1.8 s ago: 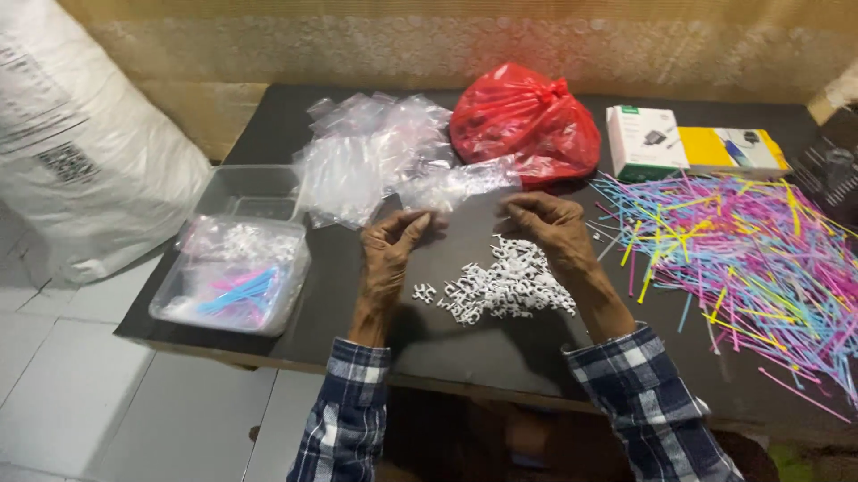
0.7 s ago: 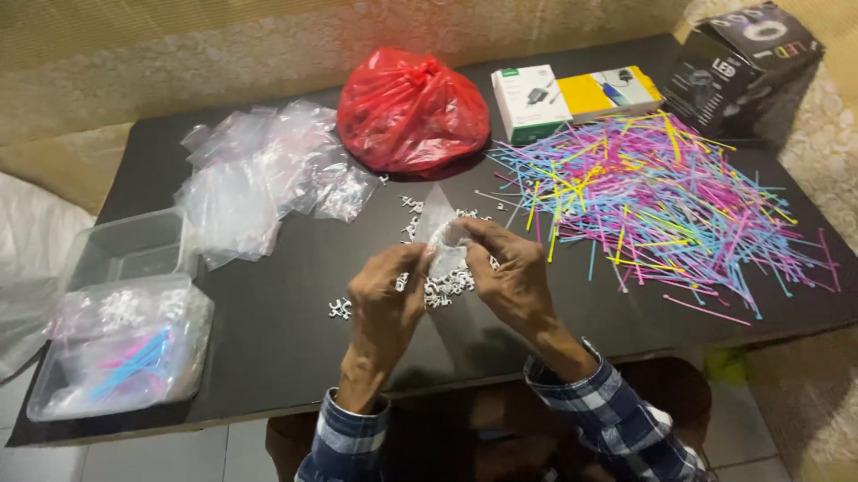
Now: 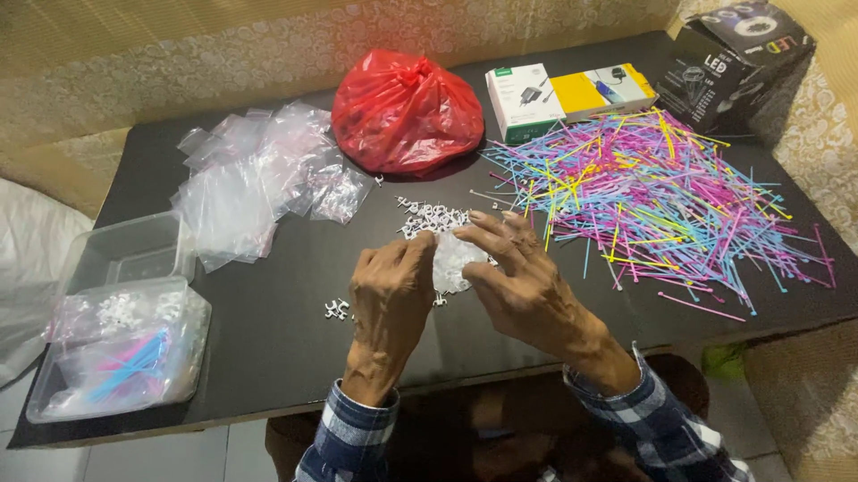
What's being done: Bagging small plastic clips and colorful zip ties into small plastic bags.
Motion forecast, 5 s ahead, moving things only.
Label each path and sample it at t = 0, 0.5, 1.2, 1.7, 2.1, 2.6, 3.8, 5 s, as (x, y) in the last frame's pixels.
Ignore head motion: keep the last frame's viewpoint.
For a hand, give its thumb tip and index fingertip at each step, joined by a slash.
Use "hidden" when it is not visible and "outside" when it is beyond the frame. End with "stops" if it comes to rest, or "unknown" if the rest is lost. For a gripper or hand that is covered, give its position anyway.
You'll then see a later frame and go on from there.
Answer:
small clear plastic bag: (453, 261) (445, 263) (465, 284) (490, 290) (503, 296) (520, 285) (512, 277) (508, 280)
left hand: (431, 244)/(432, 241) (417, 249)/(427, 248) (433, 301)/(457, 294) (457, 320)/(468, 322) (474, 314)/(481, 321) (499, 307)/(495, 309) (491, 296)/(480, 295) (483, 301)/(472, 300)
right hand: (466, 273)/(463, 274) (454, 276)/(452, 279) (466, 306)/(480, 298) (490, 314)/(513, 313) (504, 313)/(530, 312) (527, 301)/(546, 300) (614, 193)/(606, 196) (583, 234)/(582, 234)

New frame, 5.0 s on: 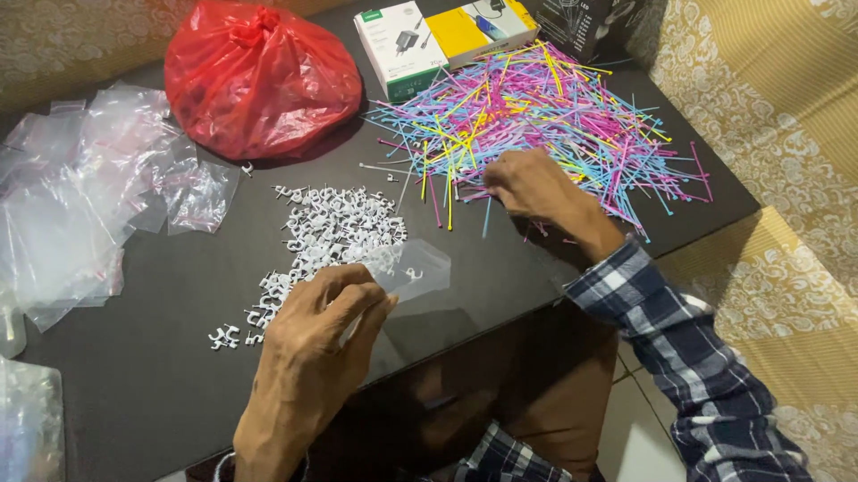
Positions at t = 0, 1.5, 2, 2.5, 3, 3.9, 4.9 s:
pink zip tie: hidden (498, 199) (468, 241) hidden hidden hidden hidden
right hand: (494, 186)/(494, 187) (489, 199)/(490, 202) (463, 248)/(461, 238) (435, 265)/(415, 258) (480, 197)/(482, 180) (479, 173)/(465, 171) (489, 209)/(486, 208)

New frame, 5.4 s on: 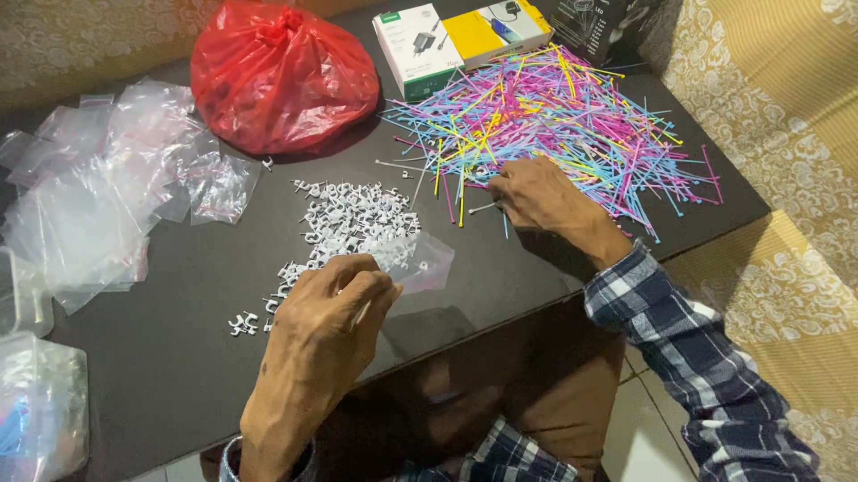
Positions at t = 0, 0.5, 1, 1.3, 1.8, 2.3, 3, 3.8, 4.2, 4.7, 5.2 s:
small clear plastic bag: (418, 264) (415, 266) (415, 264) (416, 266) (410, 268) (410, 268) (409, 265) (391, 262) (395, 262) (393, 265) (408, 255)
magenta zip tie: (449, 201) (449, 201) (449, 201) (449, 201) (449, 201) (449, 201) (443, 212) (449, 189) (437, 185) (418, 179) (396, 241)
left hand: (392, 288)/(381, 292) (391, 291)/(379, 295) (389, 291)/(378, 294) (391, 293)/(378, 295) (384, 296)/(375, 298) (386, 296)/(372, 300) (382, 287)/(370, 295) (369, 286)/(358, 290) (370, 284)/(360, 290) (370, 280)/(362, 288) (385, 264)/(386, 271)
right hand: (502, 194)/(502, 193) (496, 178)/(504, 180) (514, 162)/(511, 144) (490, 200)/(471, 192) (487, 192)/(469, 204) (468, 206)/(435, 203) (453, 211)/(456, 207) (464, 183)/(450, 184) (455, 229)/(453, 239) (441, 179)/(439, 174) (425, 221)/(408, 230)

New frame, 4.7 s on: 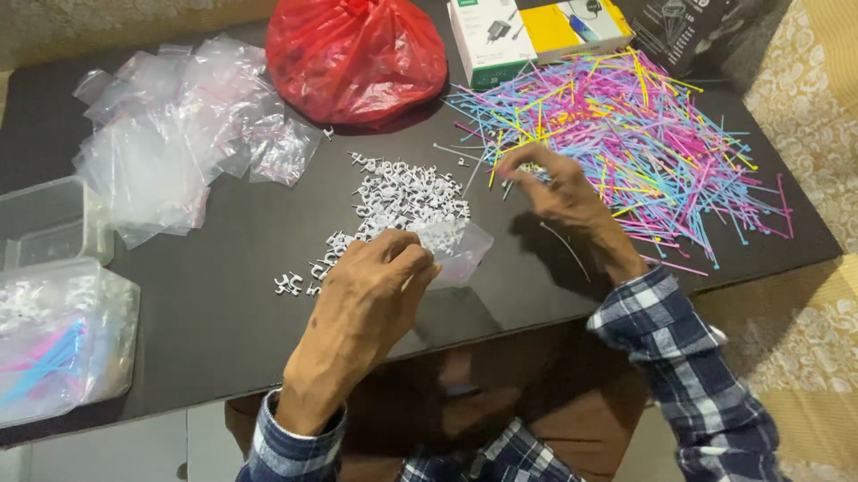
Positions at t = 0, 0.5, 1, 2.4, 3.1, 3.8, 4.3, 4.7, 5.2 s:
small clear plastic bag: (456, 253) (468, 247) (472, 259) (519, 242) (518, 240) (512, 241) stops
magenta zip tie: (493, 171) (476, 229) hidden (522, 231) stops
left hand: (431, 265)/(422, 271) (443, 251)/(444, 259) (449, 260)/(451, 264) (493, 254)/(487, 251) (493, 251)/(485, 250) (490, 253)/(480, 250) stops
right hand: (506, 176)/(505, 170) (496, 214)/(476, 221) (495, 234)/(486, 234) (646, 172)/(621, 155) (625, 175)/(628, 163) (616, 178)/(615, 176) (615, 163)/(614, 161) (606, 169)/(614, 158) (611, 154)/(604, 152)

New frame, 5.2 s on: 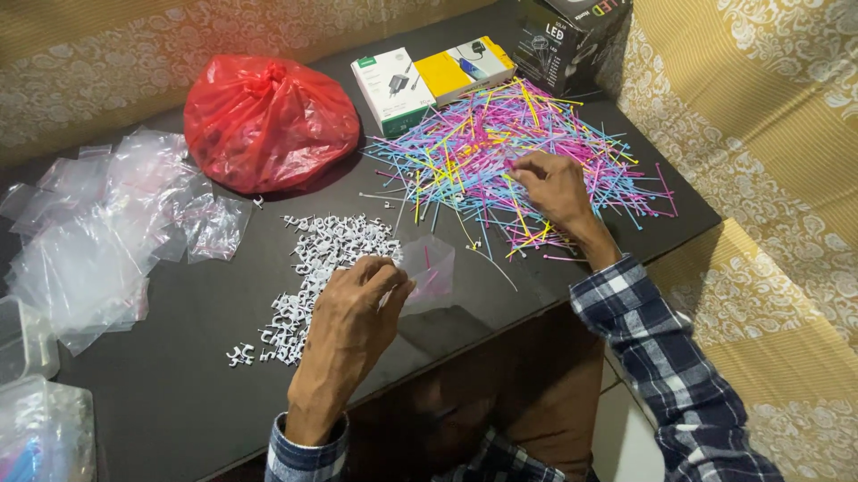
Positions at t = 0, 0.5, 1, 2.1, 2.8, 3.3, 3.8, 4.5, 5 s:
small clear plastic bag: (426, 272) (424, 269) (418, 267) (413, 272) (413, 267) (411, 262) (409, 263) (406, 263) (401, 266)
magenta zip tie: (428, 262) (425, 261) (418, 258) (411, 263) (415, 260) (410, 252) (408, 253) (411, 258) (406, 260)
pink zip tie: (511, 169) hidden hidden (420, 271) (423, 271) (417, 269) (413, 267) (409, 269) (401, 275)
left hand: (409, 285)/(400, 288) (407, 285)/(399, 285) (400, 276)/(394, 280) (399, 275)/(397, 278) (393, 273)/(390, 274) stops
right hand: (513, 171)/(508, 169) (487, 201)/(489, 205) (504, 178)/(497, 172) (423, 253)/(430, 252) (439, 252)/(432, 255) (436, 285)/(407, 195) (415, 285)/(403, 228) (416, 281)/(403, 246) (409, 279)/(401, 262)

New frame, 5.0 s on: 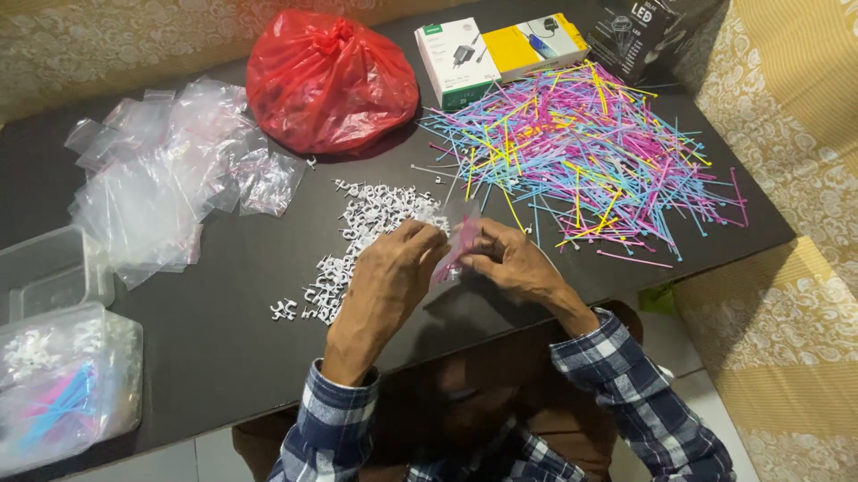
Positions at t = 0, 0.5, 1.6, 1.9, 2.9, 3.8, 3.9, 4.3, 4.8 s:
small clear plastic bag: (456, 245) (471, 248) (482, 236) (477, 237) (459, 240) (477, 238) stops
left hand: (444, 250)/(441, 253) (453, 255)/(456, 253) (464, 252)/(460, 249) (458, 254)/(456, 250) (439, 258)/(438, 254) (457, 254)/(456, 253) stops
right hand: (461, 259)/(454, 242) (478, 242)/(471, 239) (536, 154)/(527, 162) (506, 153)/(498, 154) (484, 147)/(477, 145) (532, 152)/(529, 156) (538, 155)/(534, 157) (547, 142)/(543, 144) (553, 136)/(542, 135)

